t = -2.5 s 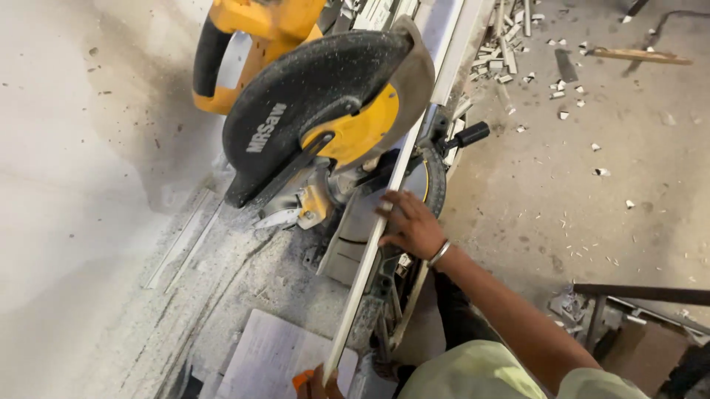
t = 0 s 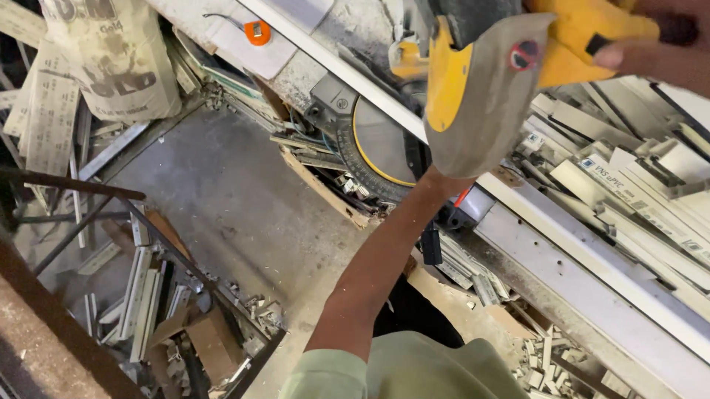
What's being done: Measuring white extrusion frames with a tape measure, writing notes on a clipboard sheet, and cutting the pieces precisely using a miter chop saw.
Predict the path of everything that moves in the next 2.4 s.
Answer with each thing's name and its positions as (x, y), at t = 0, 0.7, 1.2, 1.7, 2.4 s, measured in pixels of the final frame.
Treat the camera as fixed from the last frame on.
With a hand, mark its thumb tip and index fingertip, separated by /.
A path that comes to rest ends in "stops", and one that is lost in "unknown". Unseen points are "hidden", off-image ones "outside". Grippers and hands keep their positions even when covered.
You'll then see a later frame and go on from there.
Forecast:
long white extrusion profile: (488, 183) (521, 186) (471, 177) (486, 188) (536, 216)
yellow and black miter saw head: hidden (521, 83) hidden hidden (458, 81)
pen with orange cap: (463, 195) (455, 194) (449, 193) (445, 190) (463, 193)
left hand: (494, 153)/(494, 127) (473, 152)/(472, 137) (464, 155)/(461, 147) (461, 156)/(461, 151) (501, 142)/(489, 106)

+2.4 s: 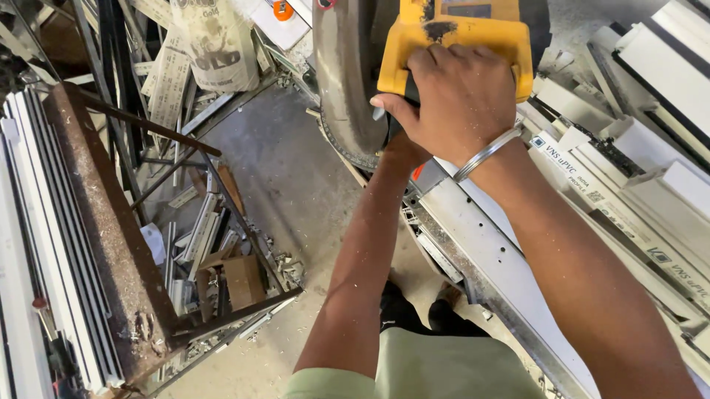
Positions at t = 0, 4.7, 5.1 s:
pen with orange cap: (417, 173) outside outside
left hand: (459, 125)/(452, 88) outside outside

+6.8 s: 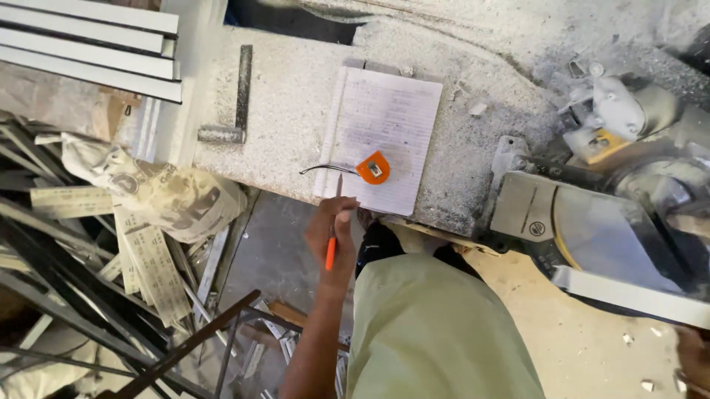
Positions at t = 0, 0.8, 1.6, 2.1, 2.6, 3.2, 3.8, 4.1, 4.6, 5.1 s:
long white extrusion profile: hidden (374, 209) (570, 214) (128, 134) (128, 134) (128, 134) (128, 134) (128, 134) (172, 148) (124, 146)
orange tape measure: (374, 168) (374, 168) (355, 153) (432, 206) (483, 244) (444, 226) (387, 203) (480, 204) (434, 186) (426, 169)
pen with orange cap: (334, 227) (235, 206) (326, 218) (404, 228) (432, 226) (284, 178) (329, 197) (243, 171) (326, 172) (324, 166)
left hand: (345, 212)/(352, 205) (230, 188)/(240, 171) (358, 163)/(343, 128) (440, 228)/(431, 177) (452, 233)/(452, 218) (306, 183)/(308, 174) (328, 191)/(334, 175) (256, 167)/(256, 155) (322, 174)/(323, 166) (318, 163)/(317, 153)

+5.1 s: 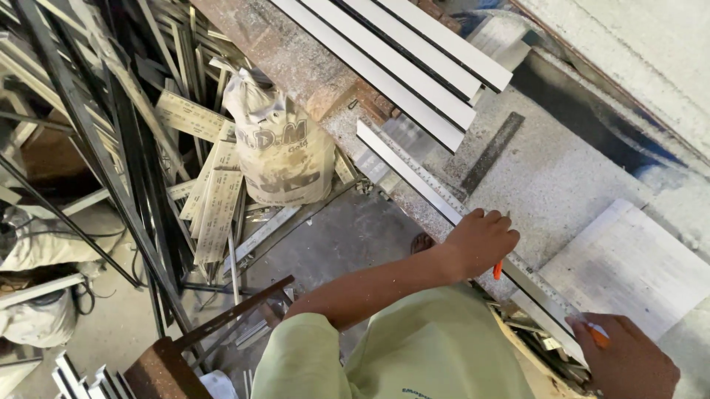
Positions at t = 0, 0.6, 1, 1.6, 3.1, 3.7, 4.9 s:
long white extrusion profile: (449, 211) (440, 210) (451, 209) outside outside outside outside
orange tape measure: (596, 334) (588, 324) (585, 320) outside outside outside outside
pen with orange cap: (499, 260) (500, 260) (502, 258) (467, 245) (568, 311) (560, 321) (663, 385)
left hand: (493, 252)/(501, 244) (490, 250)/(500, 242) (495, 247)/(504, 236) (477, 250)/(488, 238) (570, 305)/(588, 306) (570, 314)/(583, 311) (664, 372)/(682, 374)
right hand: (574, 324)/(588, 321) (565, 313)/(578, 311) (566, 310)/(581, 308) outside outside outside outside

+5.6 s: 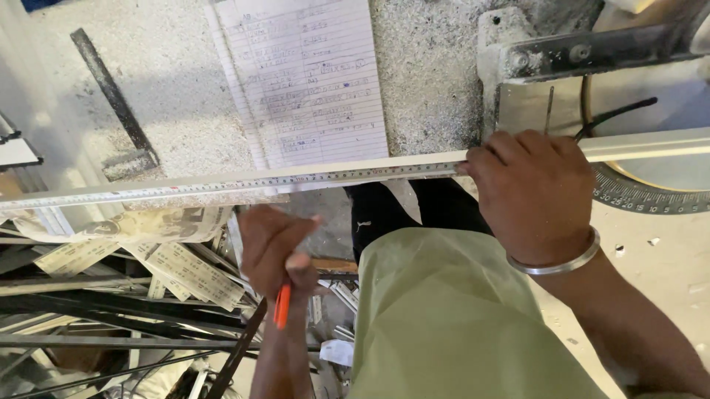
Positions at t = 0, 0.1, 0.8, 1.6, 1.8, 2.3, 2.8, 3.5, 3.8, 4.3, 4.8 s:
long white extrusion profile: (355, 167) (354, 168) (361, 167) (358, 167) (357, 166) (358, 165) (356, 162) (257, 170) stops
orange tape measure: (488, 168) (486, 169) (502, 153) (501, 153) (500, 152) (497, 151) (499, 153) (433, 314) (346, 317) (309, 295) (252, 226)
pen with orange cap: (286, 290) (345, 283) (393, 242) (397, 244) (398, 244) (395, 242) (398, 237) (231, 324) (284, 348) (205, 387) (137, 384)
left hand: (301, 268)/(315, 224) (379, 265)/(376, 213) (428, 185)/(423, 186) (424, 183)/(420, 186) (426, 179)/(419, 184) (424, 179)/(420, 180) (429, 178)/(421, 178) (219, 286)/(238, 244) (293, 315)/(303, 290) (230, 383)/(256, 334) (176, 343)/(213, 313)
right hand: (464, 170)/(478, 166) (465, 169)/(479, 165) (472, 164)/(489, 155) (470, 162)/(487, 153) (471, 161)/(485, 152) (470, 157)/(484, 149) (472, 156)/(487, 147) (417, 295)/(428, 268) (365, 285)/(350, 253) (328, 274)/(317, 226) (328, 253)/(345, 231)

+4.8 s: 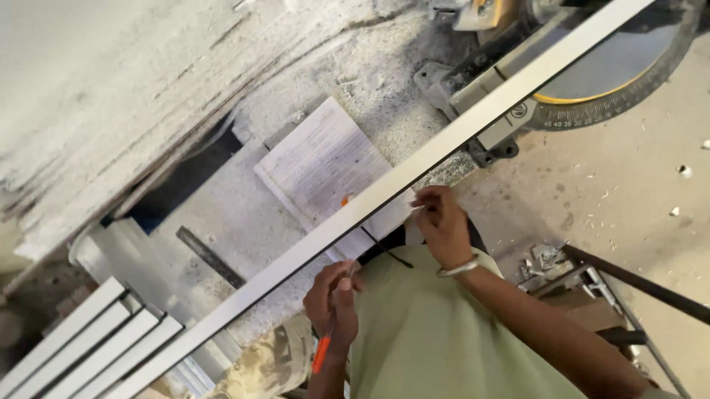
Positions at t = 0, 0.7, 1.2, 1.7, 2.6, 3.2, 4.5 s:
long white extrusion profile: (372, 199) (450, 170) (452, 166) (451, 167) (453, 166) (454, 162) (478, 60)
pen with orange cap: (330, 329) (402, 195) (403, 198) (407, 197) (405, 197) (402, 196) hidden
left hand: (345, 282)/(357, 270) (442, 175)/(441, 164) (443, 175)/(439, 171) (443, 171)/(439, 167) (443, 172)/(442, 168) (442, 172)/(439, 168) (288, 198)/(280, 196)
right hand: (413, 211)/(417, 189) (462, 177)/(459, 149) (464, 165)/(462, 145) (462, 165)/(462, 145) (463, 165)/(464, 145) (463, 163)/(463, 141) (410, 147)/(411, 117)

